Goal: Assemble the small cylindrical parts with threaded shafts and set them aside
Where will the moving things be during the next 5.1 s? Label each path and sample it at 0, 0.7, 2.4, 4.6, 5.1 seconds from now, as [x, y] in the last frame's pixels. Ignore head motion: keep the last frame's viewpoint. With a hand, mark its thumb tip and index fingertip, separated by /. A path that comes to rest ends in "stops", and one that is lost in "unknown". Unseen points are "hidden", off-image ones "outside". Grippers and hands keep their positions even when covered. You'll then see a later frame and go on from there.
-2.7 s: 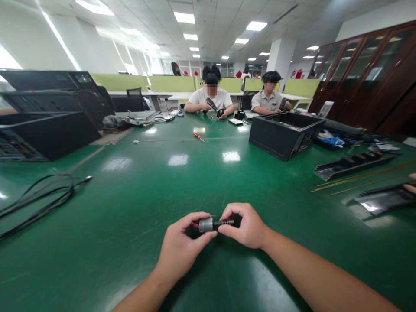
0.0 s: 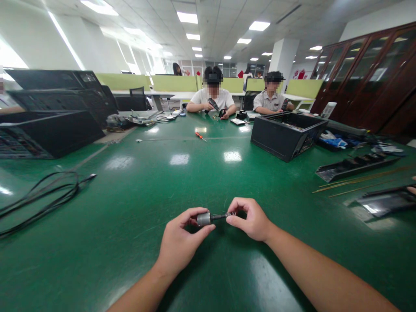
gray cylindrical part with shaft: [206, 218] [205, 218] [131, 228] hidden hidden
left hand: [211, 225]/[207, 213] [211, 224]/[207, 213] [144, 234]/[137, 222] unknown
right hand: [227, 219]/[230, 218] [228, 218]/[232, 217] [238, 194]/[237, 201] [223, 242]/[213, 231] [224, 246]/[213, 231]

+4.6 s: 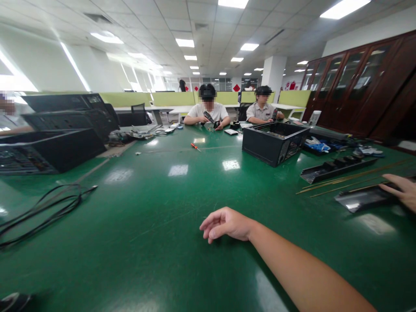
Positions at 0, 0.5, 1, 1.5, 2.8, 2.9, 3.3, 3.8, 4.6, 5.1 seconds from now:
small metal coil spring: hidden hidden hidden [204, 225] [213, 224] [212, 224] [212, 224] [213, 223] stops
right hand: [208, 239]/[201, 231] [209, 243]/[201, 231] [213, 243]/[203, 227] [212, 242]/[207, 221] [209, 230]/[209, 228] [209, 230]/[209, 228] [209, 229]/[210, 228] [210, 228]/[211, 228] [211, 227]/[212, 227] [212, 226]/[213, 225]

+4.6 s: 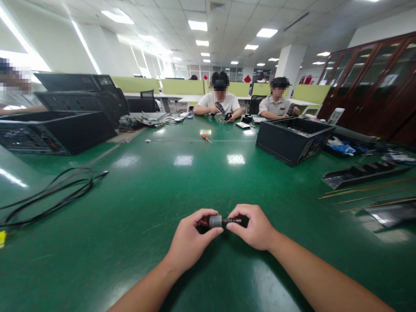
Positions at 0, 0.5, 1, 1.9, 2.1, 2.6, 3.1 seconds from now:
small metal coil spring: [231, 220] [232, 220] [233, 219] [235, 217] [236, 216] stops
left hand: [221, 229]/[219, 216] [220, 228]/[218, 215] [220, 228]/[217, 215] [218, 225]/[216, 213] [218, 224]/[215, 212] [217, 224]/[214, 212] [216, 222]/[213, 210]
right hand: [228, 226]/[229, 226] [229, 224]/[230, 223] [229, 224]/[231, 224] [231, 221]/[232, 222] [231, 220]/[232, 222] [232, 219]/[233, 220] [233, 217]/[234, 219]

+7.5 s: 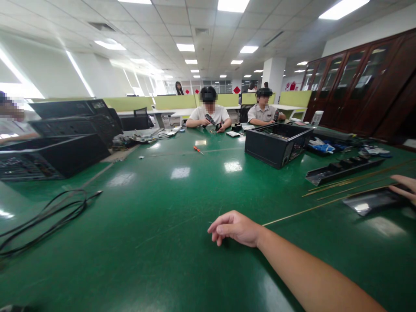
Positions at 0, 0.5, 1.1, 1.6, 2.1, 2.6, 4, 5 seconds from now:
gray cylindrical part with shaft: hidden hidden [183, 220] [202, 231] [206, 233] stops
right hand: [215, 232]/[210, 234] [215, 234]/[209, 235] [215, 247]/[209, 228] [214, 246]/[212, 222] [216, 241]/[211, 226] [214, 240]/[213, 234] [214, 238]/[215, 235] [216, 237]/[216, 234]

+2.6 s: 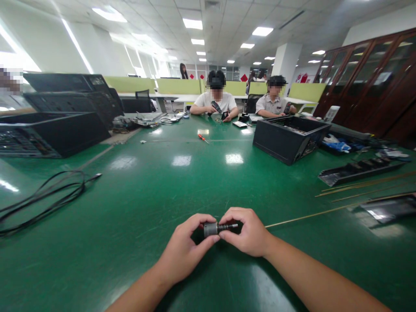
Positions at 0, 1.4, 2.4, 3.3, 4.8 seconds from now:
right hand: [221, 236]/[219, 229] [221, 234]/[222, 231] [222, 233]/[223, 230] [224, 232]/[225, 230] [227, 228]/[228, 225]

